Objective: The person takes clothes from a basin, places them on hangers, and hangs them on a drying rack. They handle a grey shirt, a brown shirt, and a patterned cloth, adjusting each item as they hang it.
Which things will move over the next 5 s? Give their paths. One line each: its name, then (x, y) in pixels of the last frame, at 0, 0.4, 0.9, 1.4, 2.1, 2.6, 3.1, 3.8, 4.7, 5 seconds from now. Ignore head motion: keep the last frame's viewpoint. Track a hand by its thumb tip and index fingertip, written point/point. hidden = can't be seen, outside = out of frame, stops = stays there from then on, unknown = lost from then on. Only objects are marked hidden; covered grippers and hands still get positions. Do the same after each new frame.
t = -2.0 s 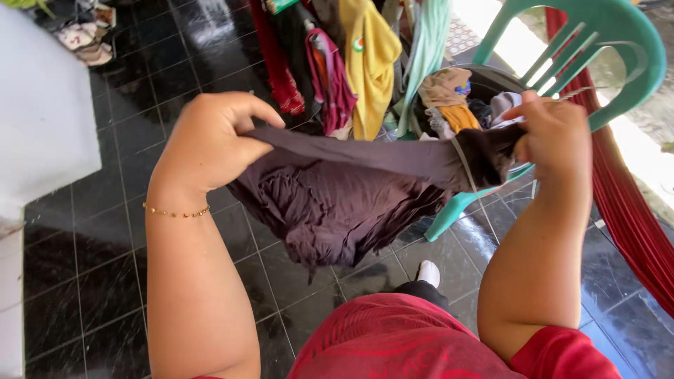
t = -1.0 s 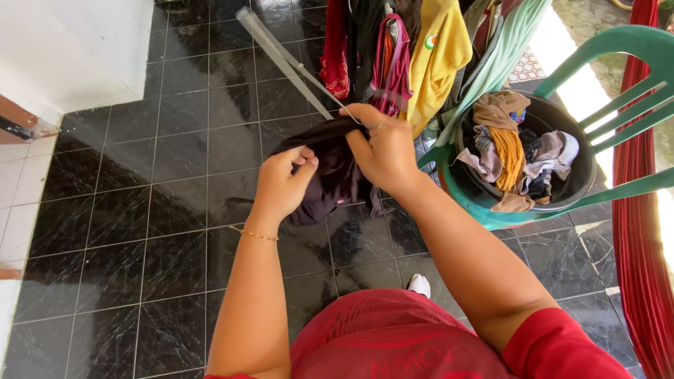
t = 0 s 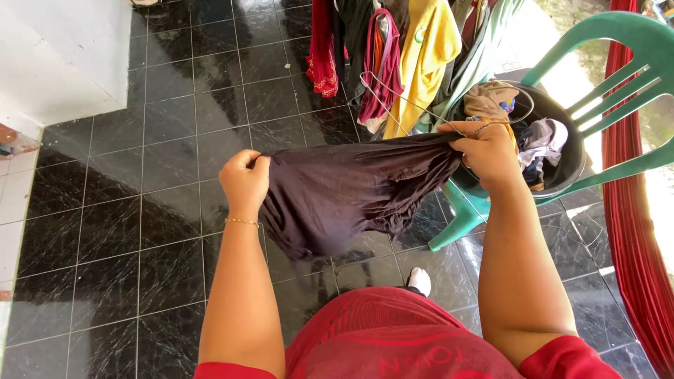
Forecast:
dark brown shirt: (342, 192) (331, 178) (295, 195) (333, 209) (383, 201) (376, 205) (377, 201) (328, 215) (337, 174) (330, 182)
silver wire hanger: (432, 114) (412, 133) (387, 194) (361, 186) (429, 192) (390, 171) (389, 176) (387, 207) (344, 128) (338, 157)
left hand: (263, 160)/(264, 157) (259, 145)/(261, 145) (295, 146)/(299, 145) (300, 170)/(300, 169) (318, 164)/(319, 161) (353, 178)/(346, 160) (328, 182)/(319, 179) (332, 170)/(313, 179) (281, 154)/(283, 162) (259, 169)/(265, 171)
right hand: (458, 147)/(447, 129) (438, 158)/(431, 143) (404, 182)/(398, 189) (378, 177)/(377, 188) (440, 182)/(446, 194) (390, 155)/(394, 163) (380, 167)/(387, 172) (390, 211)/(392, 203) (359, 182)/(377, 140) (412, 168)/(425, 114)

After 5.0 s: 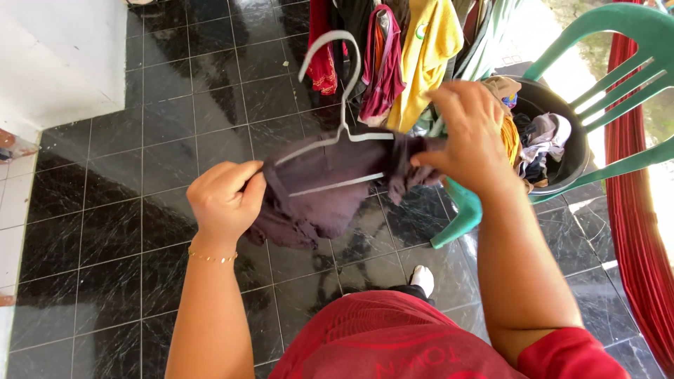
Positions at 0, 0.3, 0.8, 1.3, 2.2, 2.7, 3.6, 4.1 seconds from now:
dark brown shirt: (332, 181) (335, 215) (299, 219) (271, 171) (254, 149) (351, 234) (466, 168) (627, 243)
silver wire hanger: (339, 156) (334, 196) (275, 142) (285, 193) (292, 209) (338, 166) (508, 135) outside
left hand: (259, 169)/(266, 171) (285, 221)/(280, 212) (207, 158)/(212, 160) (248, 217)/(242, 217) (249, 209)/(252, 203) (293, 182)/(290, 175) (439, 104)/(426, 108) (616, 170)/(618, 161)
right hand: (414, 166)/(426, 111) (396, 196)/(394, 193) (337, 129)/(332, 133) (343, 172)/(339, 166) (353, 174)/(342, 173) (405, 162)/(396, 152) (590, 173)/(575, 133) outside

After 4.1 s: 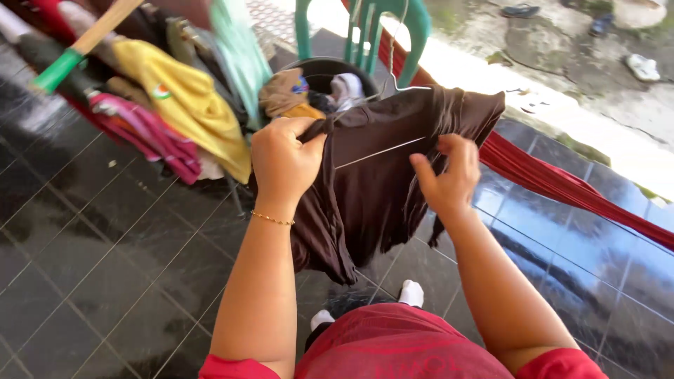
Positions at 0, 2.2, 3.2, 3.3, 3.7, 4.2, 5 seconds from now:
dark brown shirt: (374, 179) outside outside outside outside outside outside
silver wire hanger: (390, 116) outside outside outside outside outside outside
left hand: (329, 133)/(322, 127) outside outside outside outside outside outside
right hand: (420, 149)/(445, 139) outside outside outside outside outside outside

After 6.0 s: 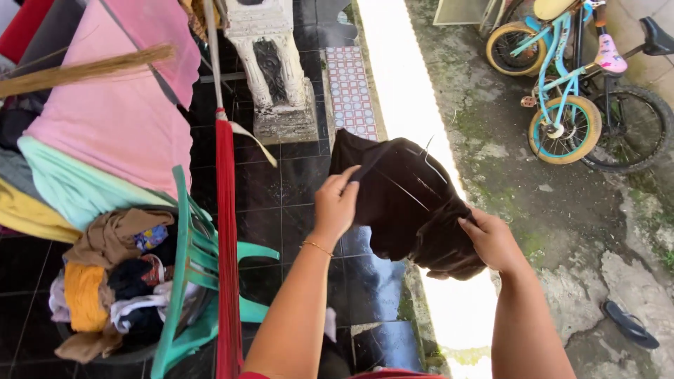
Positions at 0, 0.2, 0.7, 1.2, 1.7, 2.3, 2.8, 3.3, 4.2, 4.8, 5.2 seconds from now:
dark brown shirt: (405, 205) (402, 192) (410, 154) (418, 86) (415, 7) outside outside outside outside outside outside
silver wire hanger: (416, 174) (403, 146) (422, 70) outside outside outside outside outside hidden hidden hidden
left hand: (355, 183)/(359, 166) (370, 196)/(371, 163) (328, 58)/(319, 26) outside outside outside outside outside outside outside outside
right hand: (458, 220)/(452, 205) (441, 194)/(434, 182) (464, 112)/(458, 96) (479, 6)/outside outside outside outside outside outside outside outside

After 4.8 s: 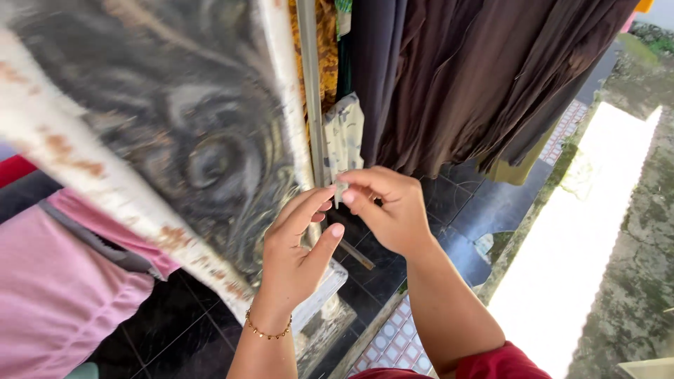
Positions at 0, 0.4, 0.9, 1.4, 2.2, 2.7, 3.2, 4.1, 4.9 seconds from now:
dark brown shirt: (484, 89) (484, 89) (484, 89) (484, 89) (492, 61) (474, 75) (501, 69) (481, 77) (477, 78)
left hand: (339, 223)/(332, 189) (311, 254)/(307, 217) (422, 182)/(423, 160) (455, 118)/(456, 100) (498, 118)/(500, 120) (463, 101)/(469, 105) (425, 75)/(428, 78) (464, 104)/(463, 102) (533, 179)/(531, 183)
right hand: (343, 189)/(339, 176) (316, 217)/(315, 203) (479, 166)/(481, 157) (493, 116)/(497, 104) (503, 116)/(517, 105) (558, 121)/(574, 111) (639, 125)/(651, 129) (622, 159)/(625, 168) (552, 197)/(554, 194)

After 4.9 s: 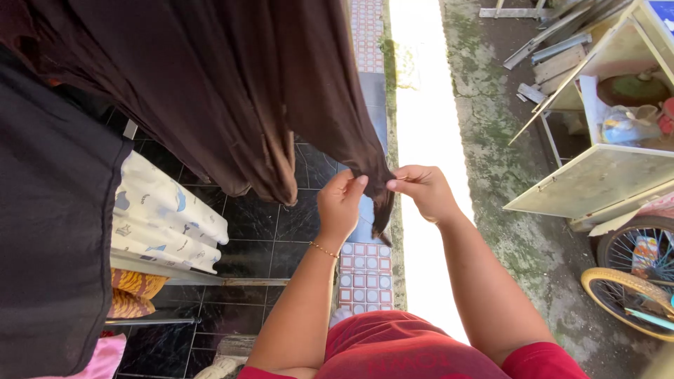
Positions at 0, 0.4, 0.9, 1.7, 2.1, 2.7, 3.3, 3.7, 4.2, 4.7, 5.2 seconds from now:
dark brown shirt: (237, 79) (253, 80) (232, 85) (240, 84) (256, 72) (242, 81) (236, 70) (245, 85) (251, 89) (194, 98) (218, 91)
left hand: (361, 178)/(362, 181) (338, 172)/(345, 169) (336, 180)/(345, 179) (381, 212)/(375, 211) (364, 199)/(362, 201) (368, 180)/(375, 183) (359, 194)/(353, 174) (344, 170)/(346, 150) (245, 145)/(226, 130) (279, 148)/(275, 146) (191, 144)/(171, 132)
right hand: (388, 184)/(388, 180) (436, 159)/(434, 157) (385, 228)/(374, 190) (416, 197)/(421, 192) (437, 184)/(444, 180) (385, 208)/(396, 185) (444, 182)/(434, 188) (492, 130)/(496, 131) (434, 153)/(439, 129) (280, 160)/(272, 151) (272, 145)/(269, 148)

